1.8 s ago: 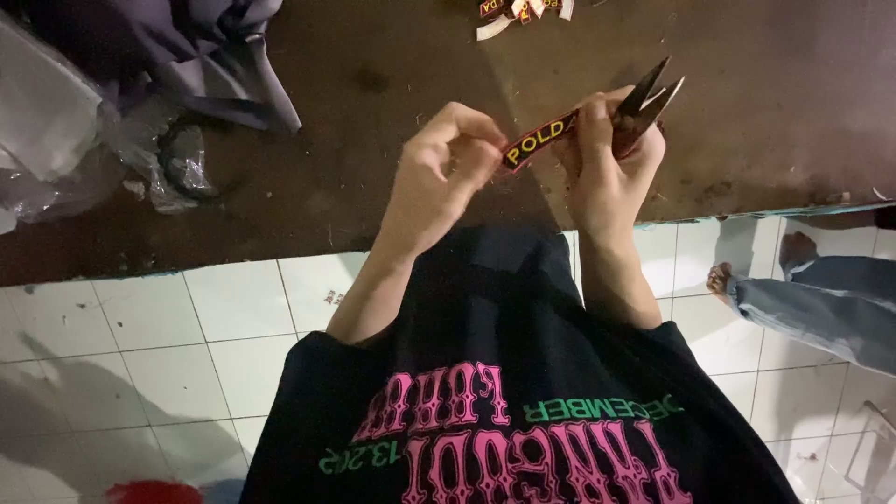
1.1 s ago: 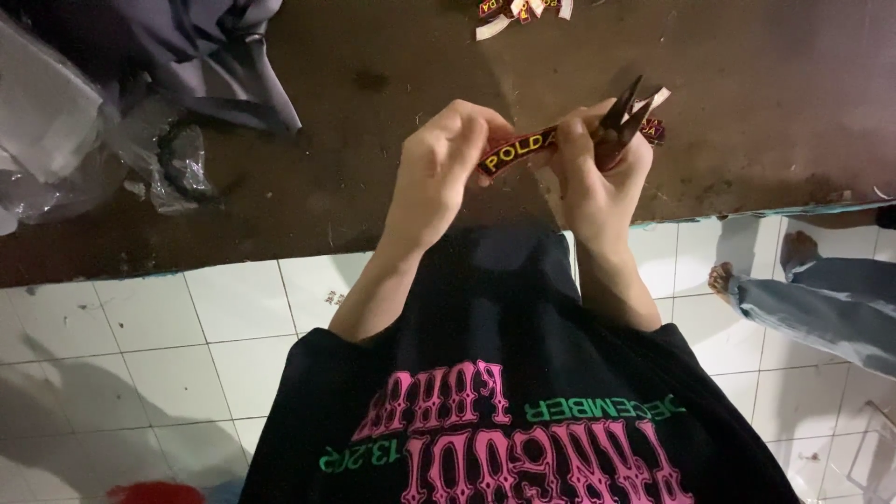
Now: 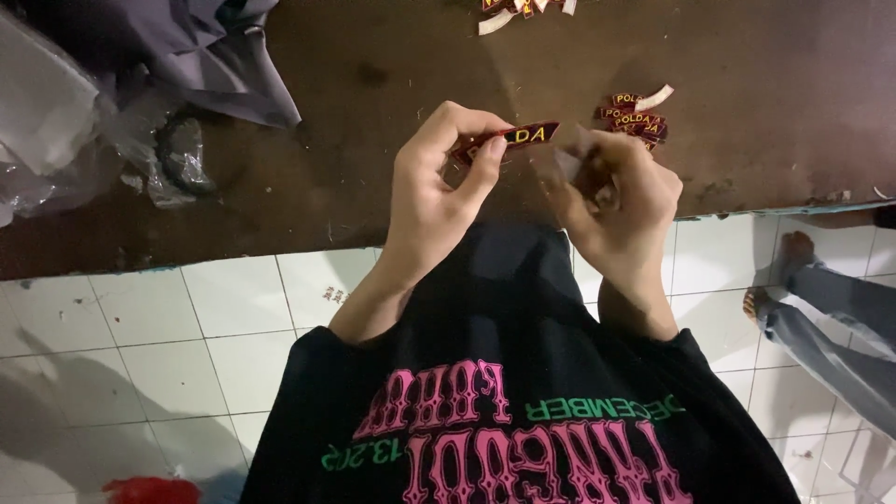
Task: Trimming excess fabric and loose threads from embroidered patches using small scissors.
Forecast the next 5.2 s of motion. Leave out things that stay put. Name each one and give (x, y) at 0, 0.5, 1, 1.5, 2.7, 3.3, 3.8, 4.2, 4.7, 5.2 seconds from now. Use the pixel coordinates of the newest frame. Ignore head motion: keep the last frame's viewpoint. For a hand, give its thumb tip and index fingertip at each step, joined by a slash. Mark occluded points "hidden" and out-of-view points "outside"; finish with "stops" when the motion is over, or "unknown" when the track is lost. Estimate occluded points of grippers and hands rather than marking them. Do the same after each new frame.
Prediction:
small thread snips: (581, 171) (566, 176) (567, 158) (561, 155) (596, 142) (664, 122) outside outside (557, 106) (629, 108)
curved POLDA embroidered patch: hidden hidden hidden hidden hidden hidden hidden hidden (517, 118) (538, 120)
left hand: (499, 139)/(508, 128) (511, 151)/(521, 140) (509, 157)/(515, 148) (491, 136)/(501, 134) (511, 145)/(514, 154) (450, 122)/(466, 129) (452, 137)/(462, 130) (442, 133)/(450, 126) (495, 104)/(499, 100) (476, 113)/(503, 118)
right hand: (551, 168)/(575, 151) (530, 134)/(528, 127) (545, 141)/(545, 143) (529, 163)/(560, 148) (541, 142)/(546, 134) (652, 119)/(657, 140) (549, 3)/(556, 13) outside/(550, 6) (534, 114)/(521, 127) (562, 110)/(565, 127)

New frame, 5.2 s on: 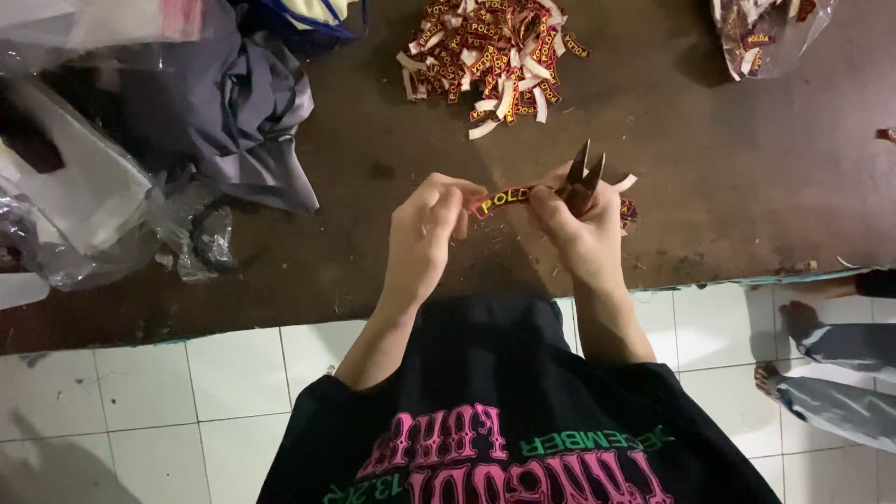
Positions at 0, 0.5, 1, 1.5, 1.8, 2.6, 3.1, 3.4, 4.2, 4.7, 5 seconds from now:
small thread snips: (581, 188) (593, 202) (517, 238) (540, 228) (526, 234) (511, 235) (516, 233) (590, 223) (536, 238) (525, 230) (507, 223)
curved POLDA embroidered patch: (510, 197) (501, 196) (507, 210) (505, 207) (525, 205) (527, 181) (533, 191) (522, 190) (511, 196) (515, 198) (495, 196)
left hand: (458, 192)/(481, 196) (471, 210)/(471, 199) (479, 219)/(483, 214) (473, 228)/(486, 215) (479, 227)/(491, 209) (488, 221)/(500, 203) (484, 223)/(501, 212) (479, 220)/(494, 213) (468, 210)/(479, 209) (475, 214)/(483, 211) (475, 214)/(485, 211)
right hand: (529, 190)/(532, 203) (550, 194)/(562, 176) (497, 258)/(510, 242) (511, 248)/(533, 212) (503, 245)/(528, 224) (500, 244)/(507, 232) (499, 244)/(515, 229) (560, 221)/(572, 195) (509, 246)/(539, 221) (505, 241)/(529, 216) (501, 238)/(498, 220)

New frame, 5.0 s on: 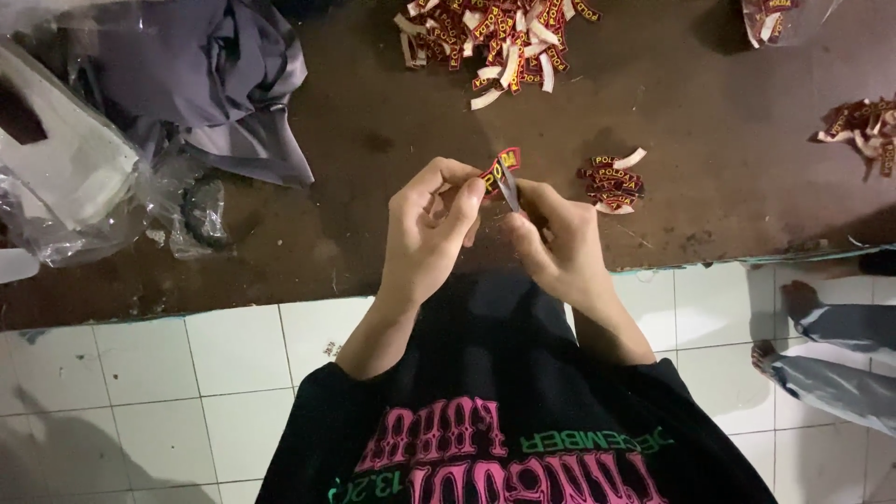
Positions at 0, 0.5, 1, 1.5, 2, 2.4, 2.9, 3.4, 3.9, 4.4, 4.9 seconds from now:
small thread snips: (511, 197) (532, 197) (533, 207) (536, 196) (522, 198) (523, 198) (521, 201) (555, 196) (579, 217) (608, 193) (579, 202)
curved POLDA embroidered patch: (498, 168) (521, 160) (526, 162) (522, 158) (522, 164) (514, 166) (520, 166) (516, 161) (544, 169) (570, 131) (567, 138)
left hand: (477, 187)/(488, 184) (482, 185)/(494, 175) (484, 184)/(498, 176) (483, 186)/(495, 163) (486, 176)/(493, 168) (471, 175)/(484, 167) (479, 187)/(490, 173) (486, 194)/(487, 174) (511, 209)/(512, 202) (537, 177)/(540, 175) (536, 183)/(542, 180)
right hand: (505, 214)/(502, 194) (520, 211)/(530, 201) (521, 223)/(529, 196) (522, 213)/(539, 187) (513, 208)/(530, 188) (506, 210)/(525, 196) (502, 210)/(519, 194) (535, 203)/(538, 184) (522, 208)/(524, 205) (573, 207)/(600, 159) (565, 213)/(573, 191)

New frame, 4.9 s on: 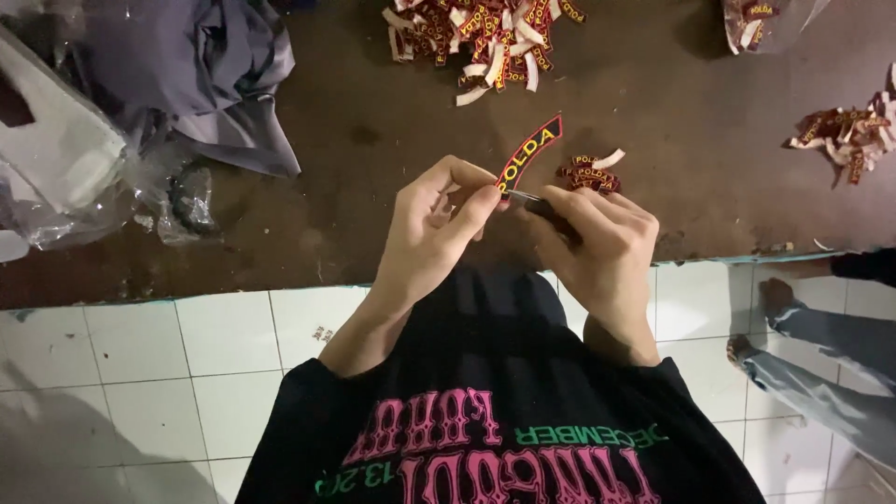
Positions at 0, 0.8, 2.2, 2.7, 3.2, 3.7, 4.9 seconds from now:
small thread snips: (540, 207) (557, 219) (602, 174) (562, 204) (533, 190) (535, 198) (523, 191)
curved POLDA embroidered patch: (525, 151) (510, 161) (507, 183) (492, 160) (491, 176) (498, 172) (501, 169)
left hand: (495, 192)/(503, 188) (477, 202)/(482, 190) (472, 191)/(476, 179) (462, 176)/(476, 162) (473, 183)/(491, 171) stops
right hand: (528, 217)/(535, 197) (527, 223)/(545, 196) (546, 162)/(550, 154) (532, 208)/(569, 169) (508, 202)/(540, 182) (511, 211)/(538, 194) (507, 207)/(526, 186)

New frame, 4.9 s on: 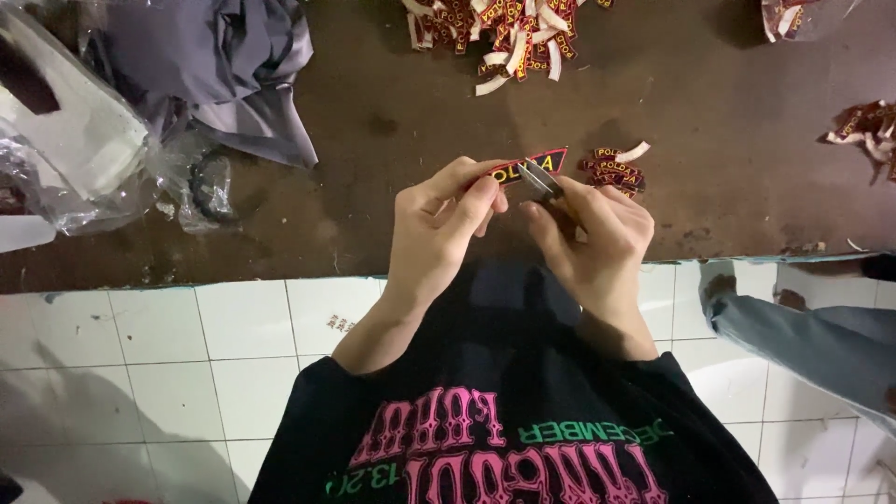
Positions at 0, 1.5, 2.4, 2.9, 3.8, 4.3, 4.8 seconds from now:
small thread snips: (546, 189) (533, 184) (594, 176) (583, 169) (533, 193) (537, 185) (551, 193)
curved POLDA embroidered patch: (525, 167) (522, 159) (516, 182) (515, 175) (486, 162) (502, 171) (490, 163)
left hand: (493, 183)/(511, 161) (508, 167)/(514, 157) (525, 179)/(519, 173) (505, 178)/(513, 174) (478, 171)/(481, 166) (501, 183)/(509, 171) (486, 174)/(494, 163)
right hand: (529, 205)/(550, 183) (518, 197)/(533, 185) (549, 179)/(548, 183) (534, 192)/(546, 203) (509, 203)/(543, 183) (520, 200)/(542, 177) (525, 204)/(551, 174)

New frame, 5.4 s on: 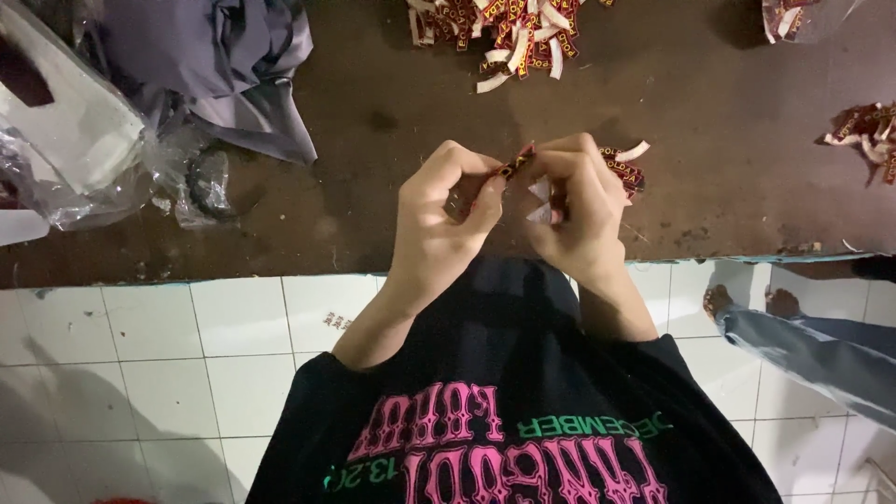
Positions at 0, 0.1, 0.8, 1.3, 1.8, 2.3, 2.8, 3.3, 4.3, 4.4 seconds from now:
small thread snips: (549, 204) (542, 213) (549, 188) (538, 185) (525, 187) (530, 182) (534, 185) (589, 173) (566, 196) (603, 216)
curved POLDA embroidered patch: (507, 171) (510, 175) (484, 151) (494, 154) (494, 163) (492, 159) (495, 164) (507, 187) stops
left hand: (499, 180)/(501, 181) (504, 178)/(509, 176) (475, 155)/(488, 150) (488, 166)/(492, 161) (491, 171)/(499, 171) (483, 162)/(497, 163) (481, 163)/(496, 164) (520, 194)/(523, 184) (508, 184)/(516, 180) (507, 185)/(514, 181)
right hand: (532, 178)/(530, 175) (524, 186)/(521, 188) (521, 199)/(548, 162) (518, 195)/(547, 176) (507, 201)/(525, 180) (506, 197)/(532, 170) (515, 199)/(533, 176) (552, 180)/(557, 183) (537, 207)/(566, 182) (553, 214)/(576, 192)

